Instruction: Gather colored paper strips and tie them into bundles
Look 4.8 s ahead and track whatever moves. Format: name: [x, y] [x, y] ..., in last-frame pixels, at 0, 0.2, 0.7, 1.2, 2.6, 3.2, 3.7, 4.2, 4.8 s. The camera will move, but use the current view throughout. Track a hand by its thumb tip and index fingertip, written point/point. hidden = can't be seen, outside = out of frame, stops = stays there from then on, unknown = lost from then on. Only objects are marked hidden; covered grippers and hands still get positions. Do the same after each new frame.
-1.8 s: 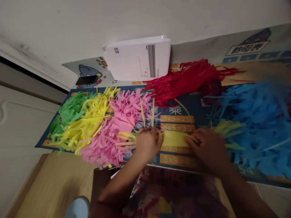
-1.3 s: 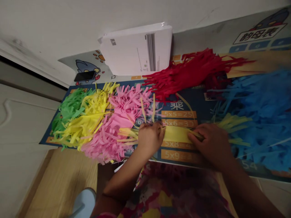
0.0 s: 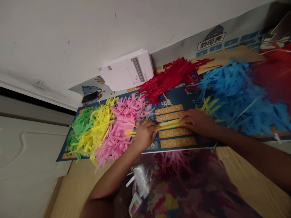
left hand: [159, 129]/[160, 129] [159, 126]/[158, 131] [159, 125]/[157, 132] [162, 127]/[163, 126] [159, 128]/[159, 130] [159, 128]/[158, 129] [170, 129]/[165, 129] [163, 131]/[164, 130] [162, 130]/[161, 132]
right hand: [180, 123]/[181, 126] [178, 120]/[179, 123] [176, 120]/[183, 123] [178, 120]/[179, 121] [182, 121]/[185, 124] [183, 121]/[186, 123] [177, 122]/[181, 125] [182, 124]/[180, 126] [182, 123]/[183, 123]

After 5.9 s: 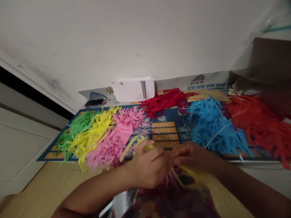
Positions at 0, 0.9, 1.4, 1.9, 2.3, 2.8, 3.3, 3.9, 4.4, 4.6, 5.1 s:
yellow fringed paper sheet: [172, 162] [166, 152] [159, 149] [159, 148] [162, 149] [156, 142] [162, 146] [162, 147] [162, 146] [166, 146] [172, 140]
left hand: [167, 163]/[172, 164] [165, 150]/[168, 151] [161, 142]/[164, 150] [161, 142]/[163, 150] [163, 144]/[165, 150] [160, 136]/[161, 139] [165, 142]/[168, 146] [168, 147]/[166, 142] [167, 145]/[166, 143] [167, 145]/[168, 146] [170, 141]/[171, 141]
right hand: [172, 163]/[174, 169] [173, 146]/[174, 148] [189, 104]/[189, 105] [187, 108]/[186, 109] [179, 112]/[178, 113] [166, 136]/[163, 136] [170, 143]/[170, 141] [169, 144]/[169, 144] [171, 144]/[170, 145] [172, 145]/[170, 147] [175, 140]/[174, 141]

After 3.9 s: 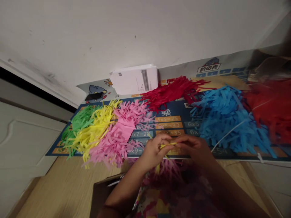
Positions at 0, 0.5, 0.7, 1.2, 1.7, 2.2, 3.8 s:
yellow fringed paper sheet: [166, 145] [167, 144] [172, 145] [172, 142] [168, 150] [165, 148] [156, 155]
white string: [228, 133] [228, 133] [228, 133] [228, 133] [228, 133] [233, 127] [224, 157]
left hand: [173, 146]/[171, 140] [172, 145]/[171, 142] [172, 145]/[174, 146] [175, 140]/[177, 140] [176, 140]/[175, 142] [169, 136]/[171, 135] [179, 178]/[181, 179]
right hand: [175, 143]/[174, 143] [177, 142]/[176, 144] [178, 144]/[176, 145] [182, 138]/[180, 140] [215, 103]/[214, 103] [265, 70]/[265, 76] unknown

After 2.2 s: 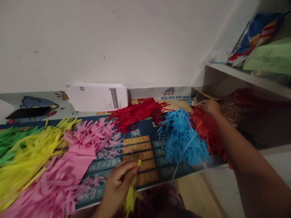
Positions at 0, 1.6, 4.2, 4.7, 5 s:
yellow fringed paper sheet: [134, 179] [121, 195] [135, 211] stops
green fringed paper sheet: hidden hidden [107, 169] [131, 170] [138, 161]
white string: [189, 144] [185, 181] hidden [190, 156] [190, 156]
left hand: [137, 167]/[139, 165] outside [111, 183]/[115, 148] [131, 154]/[135, 137] [133, 181]/[135, 159]

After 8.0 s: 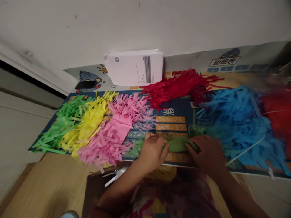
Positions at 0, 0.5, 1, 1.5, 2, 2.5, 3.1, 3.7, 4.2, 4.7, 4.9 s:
green fringed paper sheet: [176, 144] [175, 144] [175, 144] [181, 144] [172, 141] [173, 145] [174, 148] [175, 147] [177, 151] [178, 150] [177, 148]
left hand: [167, 143]/[167, 145] [164, 141]/[164, 139] [165, 139]/[164, 135] [172, 154]/[169, 149] [167, 148]/[170, 147] [163, 141]/[162, 144] [167, 146]/[166, 136] [165, 147]/[170, 145] [167, 157]/[170, 157] [168, 157]/[167, 157] [166, 145]/[165, 145]
right hand: [186, 141]/[188, 144] [185, 139]/[190, 146] [184, 138]/[189, 144] [194, 147]/[190, 147] [184, 153]/[177, 147] [182, 141]/[185, 144] [184, 141]/[183, 138] [191, 148]/[183, 146] [190, 158]/[182, 157] [191, 162]/[190, 162] [188, 148]/[192, 155]

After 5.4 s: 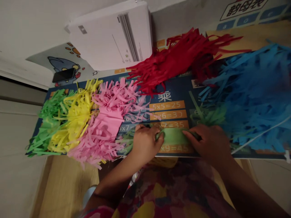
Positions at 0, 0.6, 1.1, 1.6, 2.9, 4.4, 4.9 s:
green fringed paper sheet: [174, 136] [174, 137] [184, 137] [179, 138] [177, 136] [178, 132] [176, 133]
left hand: [161, 133]/[158, 137] [160, 133]/[159, 135] [168, 143]/[169, 142] [164, 147]/[168, 142] [170, 140]/[169, 140] [171, 140]/[167, 134] [166, 136]/[164, 136]
right hand: [184, 130]/[189, 135] [183, 130]/[190, 136] [196, 135]/[202, 121] [198, 153]/[191, 144] [189, 138]/[184, 138] [188, 135]/[188, 136] [190, 134]/[185, 133]

